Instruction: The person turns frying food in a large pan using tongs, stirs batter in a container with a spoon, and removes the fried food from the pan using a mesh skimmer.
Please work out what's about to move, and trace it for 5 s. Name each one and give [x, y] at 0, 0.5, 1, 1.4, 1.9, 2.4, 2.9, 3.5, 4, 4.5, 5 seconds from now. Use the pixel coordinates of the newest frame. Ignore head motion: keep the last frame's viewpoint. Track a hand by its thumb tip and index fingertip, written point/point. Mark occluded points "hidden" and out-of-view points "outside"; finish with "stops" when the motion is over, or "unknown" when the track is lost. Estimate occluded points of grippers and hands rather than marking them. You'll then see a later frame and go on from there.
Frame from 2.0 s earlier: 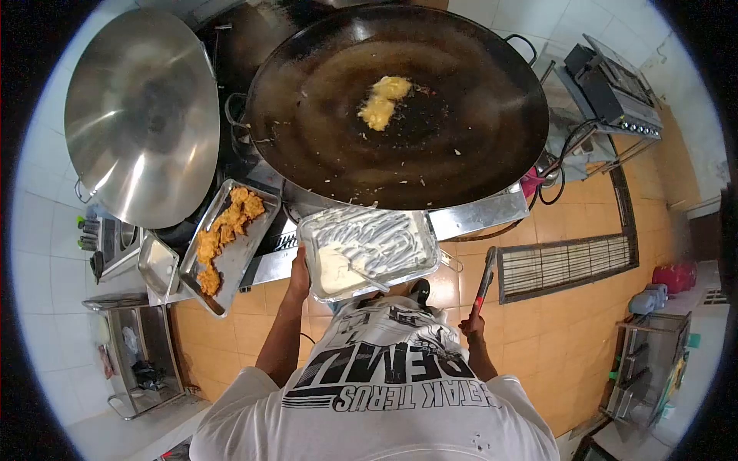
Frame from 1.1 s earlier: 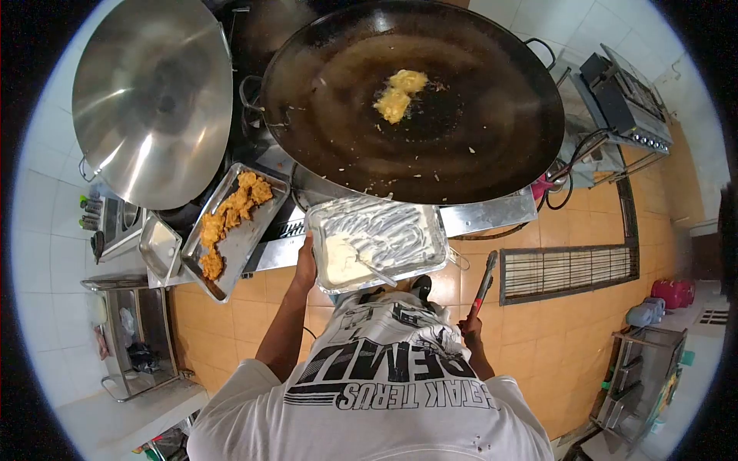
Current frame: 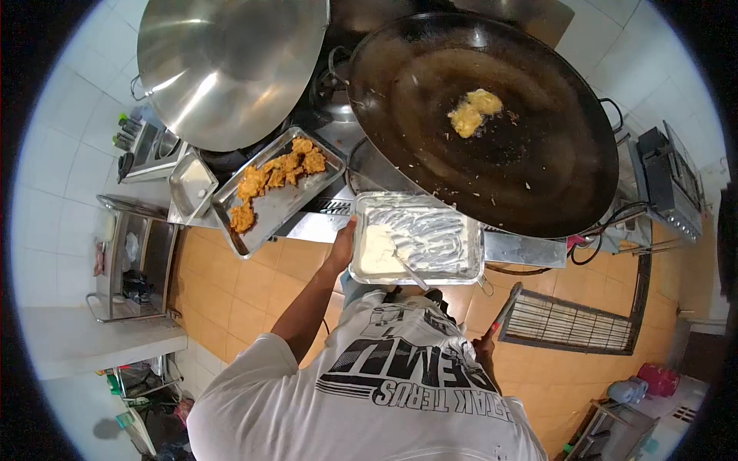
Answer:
red-handled metal tongs: [503, 315] [505, 307] [501, 311] [514, 313] [485, 312] [484, 307] [487, 308] [500, 325] [500, 308] [502, 318] [503, 330]
right hand: [494, 324]/[482, 335] [498, 317]/[484, 325] [491, 321]/[480, 330] [504, 323]/[489, 329] [477, 324]/[469, 331] [476, 323]/[468, 335] [481, 322]/[472, 327] [494, 329]/[481, 329] [498, 320]/[481, 322] [501, 325]/[489, 322] [494, 332]/[486, 328]

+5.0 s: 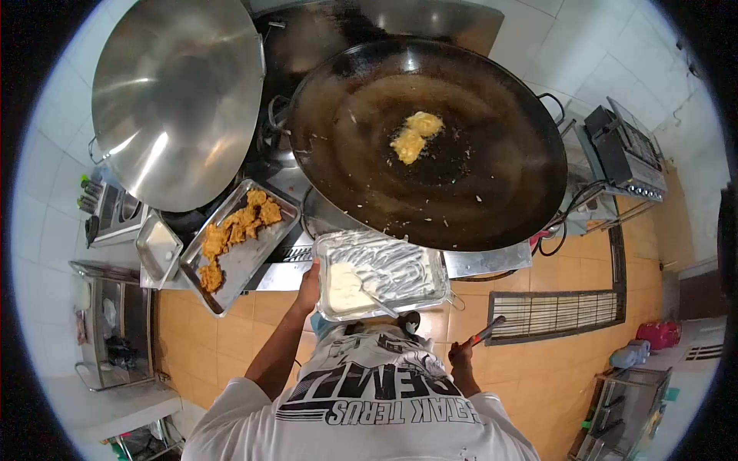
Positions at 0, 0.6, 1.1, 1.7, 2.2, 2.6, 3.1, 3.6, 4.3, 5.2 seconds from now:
red-handled metal tongs: [483, 334] [618, 244] [477, 162] [461, 144] [440, 145] [439, 141] [437, 128] [432, 124] [439, 130] [444, 142]
oblong battered fritter: [408, 145] [408, 145] [408, 145] [408, 145] [396, 141] [394, 136] [391, 121] [391, 116] [404, 130] [412, 136]
right hand: [474, 338]/[466, 335] [605, 276]/[626, 262] [522, 181]/[517, 155] [495, 163]/[490, 138] [478, 163]/[475, 144] [479, 160]/[476, 142] [472, 147]/[471, 131] [465, 145]/[465, 128] [467, 144]/[473, 136] [476, 156]/[480, 146]

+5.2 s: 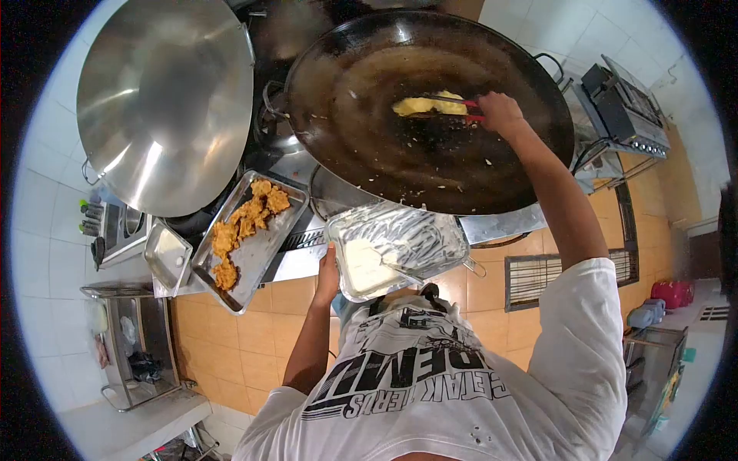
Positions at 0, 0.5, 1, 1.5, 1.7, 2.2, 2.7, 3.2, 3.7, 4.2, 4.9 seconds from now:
red-handled metal tongs: [447, 107] [497, 120] [492, 115] [486, 115] [482, 108] [474, 92] [459, 68] [469, 70] [549, 106] [572, 290] [538, 318]
round battered fritter: [450, 104] [455, 107] [452, 104] [447, 100] [443, 97] [430, 83] [420, 70] [424, 96] stops
right hand: [481, 118]/[484, 108] [523, 129]/[526, 120] [510, 130]/[516, 118] [507, 129]/[511, 120] [501, 125]/[504, 114] [496, 109]/[503, 101] [486, 88]/[491, 78] [492, 86]/[500, 76] [584, 147]/[585, 122] [555, 314]/[560, 313] [521, 337]/[526, 338]

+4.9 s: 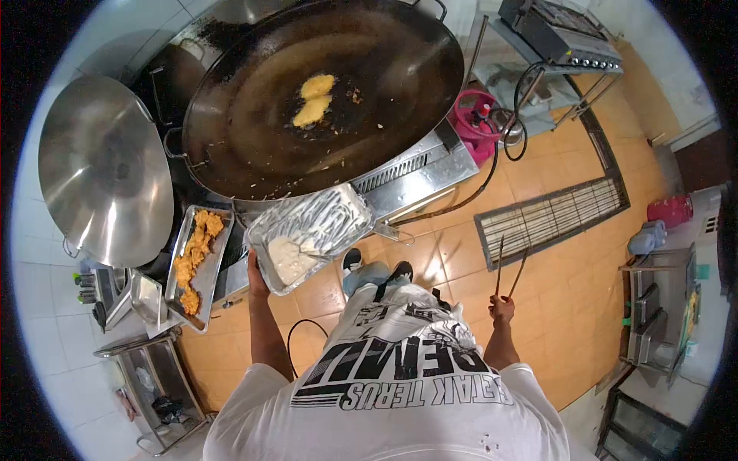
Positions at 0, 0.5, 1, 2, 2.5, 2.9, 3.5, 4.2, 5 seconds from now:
red-handled metal tongs: [507, 271] [493, 264] [479, 253] [480, 262] [476, 249] [467, 245] [471, 244] [477, 245] [496, 260]
right hand: [493, 295]/[500, 295] [480, 288]/[486, 289] [472, 279]/[481, 276] [471, 286]/[481, 284] [469, 277]/[477, 275] [459, 275]/[468, 271] [461, 273]/[471, 270] [466, 273]/[474, 273] [478, 267]/[474, 268]

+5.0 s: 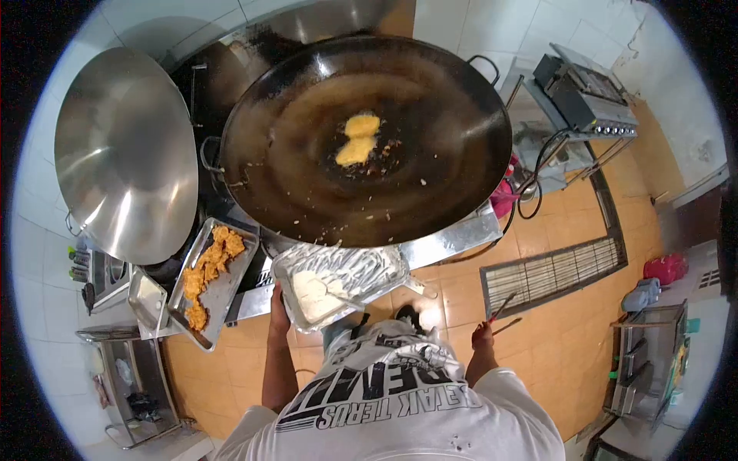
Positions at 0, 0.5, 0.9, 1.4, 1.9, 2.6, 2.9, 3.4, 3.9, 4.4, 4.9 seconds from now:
red-handled metal tongs: [503, 316] [491, 330] [620, 243] [450, 114] [419, 137] [424, 121] [414, 123] [388, 126] [370, 151] [367, 160] [400, 135]
oblong battered fritter: [355, 151] [355, 151] [355, 151] [355, 151] [355, 151] [355, 151] [355, 151] [355, 151] [351, 147] [340, 156] [341, 159]
right hand: [485, 321]/[481, 321] [478, 320]/[474, 325] [579, 252]/[593, 255] [511, 157]/[506, 120] [471, 144]/[456, 119] [463, 134]/[451, 101] [450, 139]/[439, 101] [423, 138]/[423, 107] [397, 155]/[420, 152] [396, 163]/[415, 162] [428, 148]/[438, 123]

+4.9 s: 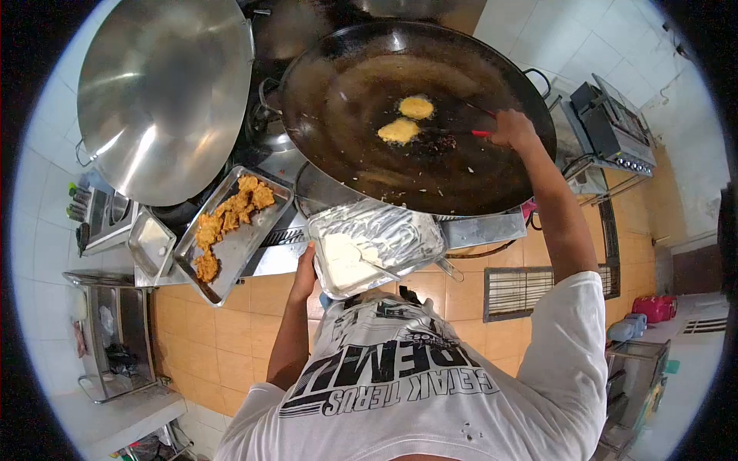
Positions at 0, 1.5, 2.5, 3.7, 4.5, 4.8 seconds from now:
red-handled metal tongs: [466, 121] [442, 99] [456, 115] [446, 112] [462, 120] [464, 121]
right hand: [491, 138]/[502, 119] [465, 112]/[466, 87] [489, 133]/[478, 103] [480, 133]/[469, 100] [503, 138]/[490, 105] [495, 136]/[485, 106]

